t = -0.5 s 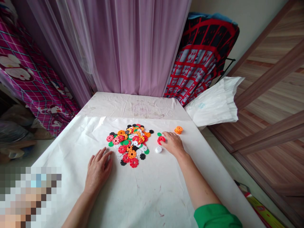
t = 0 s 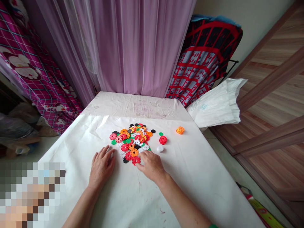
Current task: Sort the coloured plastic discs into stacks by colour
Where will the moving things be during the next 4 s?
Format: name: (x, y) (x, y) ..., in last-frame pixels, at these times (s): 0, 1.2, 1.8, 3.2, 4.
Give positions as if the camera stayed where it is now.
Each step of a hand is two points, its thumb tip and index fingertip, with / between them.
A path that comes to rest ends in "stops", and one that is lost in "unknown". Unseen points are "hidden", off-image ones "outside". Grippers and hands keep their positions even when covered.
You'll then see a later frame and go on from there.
red plastic disc: (136, 161) (164, 137) hidden hidden hidden
red plastic disc: (129, 156) (129, 156) (129, 156) (154, 138) hidden
right hand: (138, 162)/(139, 160) (163, 139)/(165, 136) (140, 153)/(135, 150) (152, 141)/(154, 137) (165, 144)/(158, 137)

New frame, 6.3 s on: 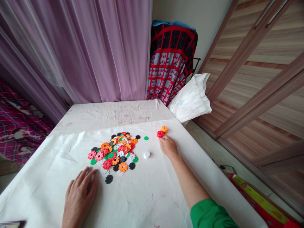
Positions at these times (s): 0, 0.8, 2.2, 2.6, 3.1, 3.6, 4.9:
stack of white discs: (147, 155) (147, 155) (147, 155) (147, 153) (152, 138) (153, 137) (151, 135)
left hand: (93, 181)/(95, 172) (92, 180)/(94, 172) (98, 186)/(99, 173) (97, 187)/(98, 175) (97, 188)/(98, 176) stops
right hand: (161, 141)/(159, 142) (159, 138)/(157, 138) (155, 157)/(154, 149) (147, 156)/(147, 148) (153, 139)/(154, 134) (151, 138)/(154, 135) (156, 139)/(153, 138)

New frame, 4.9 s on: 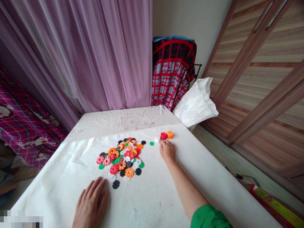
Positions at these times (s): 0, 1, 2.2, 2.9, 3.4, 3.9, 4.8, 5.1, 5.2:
black plastic disc: (138, 172) (138, 172) (138, 172) (138, 172) (138, 172) (138, 172) (138, 172) (137, 160) (137, 160)
left hand: (103, 194)/(104, 181) (103, 192)/(105, 180) (109, 188)/(110, 176) (110, 187)/(110, 174) (117, 186)/(106, 171) (127, 164)/(116, 153) (89, 164)/(89, 160) (93, 164)/(93, 159) (95, 163)/(95, 158)
right hand: (162, 144)/(159, 143) (162, 144)/(160, 142) (152, 162)/(148, 161) (152, 168)/(148, 167) (144, 172)/(143, 162) (130, 163)/(135, 149) (140, 161)/(139, 158) (139, 162)/(137, 160) (140, 161)/(138, 157)

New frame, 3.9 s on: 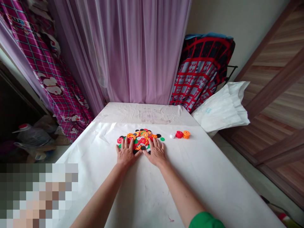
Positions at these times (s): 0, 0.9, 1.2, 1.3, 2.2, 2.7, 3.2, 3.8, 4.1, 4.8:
black plastic disc: (151, 156) (151, 156) (151, 148) (151, 148) (159, 144) (163, 142) stops
green plastic disc: (155, 152) (155, 152) (155, 152) (155, 152) (155, 152) (155, 152) (155, 152) (166, 141) (164, 137) (163, 137)
white plastic disc: hidden hidden hidden hidden (157, 145) (167, 149) (164, 148) stops
left hand: (141, 150)/(132, 138) (112, 141)/(112, 138) (115, 141)/(115, 138) (116, 141)/(115, 138) (118, 141)/(117, 138) stops
right hand: (143, 149)/(149, 139) (153, 150)/(153, 147) (152, 151)/(151, 149) (153, 150)/(151, 146) (157, 146)/(155, 145) (166, 148)/(165, 147) (162, 148)/(161, 149) (167, 140)/(166, 140) (165, 135)/(165, 136) (164, 140)/(165, 138)

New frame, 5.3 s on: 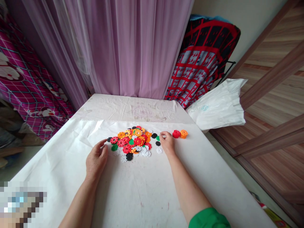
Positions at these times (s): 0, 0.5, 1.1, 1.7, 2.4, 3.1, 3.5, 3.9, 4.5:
black plastic disc: (158, 144) (158, 144) (158, 142) (154, 136) (158, 142) stops
black plastic disc: (154, 136) (154, 136) (154, 136) (153, 136) (158, 142) hidden hidden hidden hidden
white plastic disc: (160, 151) (160, 151) (160, 151) (160, 151) (160, 151) (152, 156) hidden hidden hidden
left hand: (105, 145)/(106, 141) (105, 145)/(106, 141) (106, 145)/(107, 141) (106, 145)/(107, 141) (106, 145)/(107, 141) (106, 146)/(107, 142) (121, 150)/(120, 140) (129, 160)/(131, 154) (132, 157)/(132, 149)
right hand: (160, 135)/(159, 134) (155, 136)/(153, 131) (159, 144)/(157, 139) (153, 137)/(152, 133) (159, 143)/(158, 138) (150, 157)/(149, 153) (142, 156)/(141, 149) (147, 158)/(145, 154) (139, 152)/(137, 148)

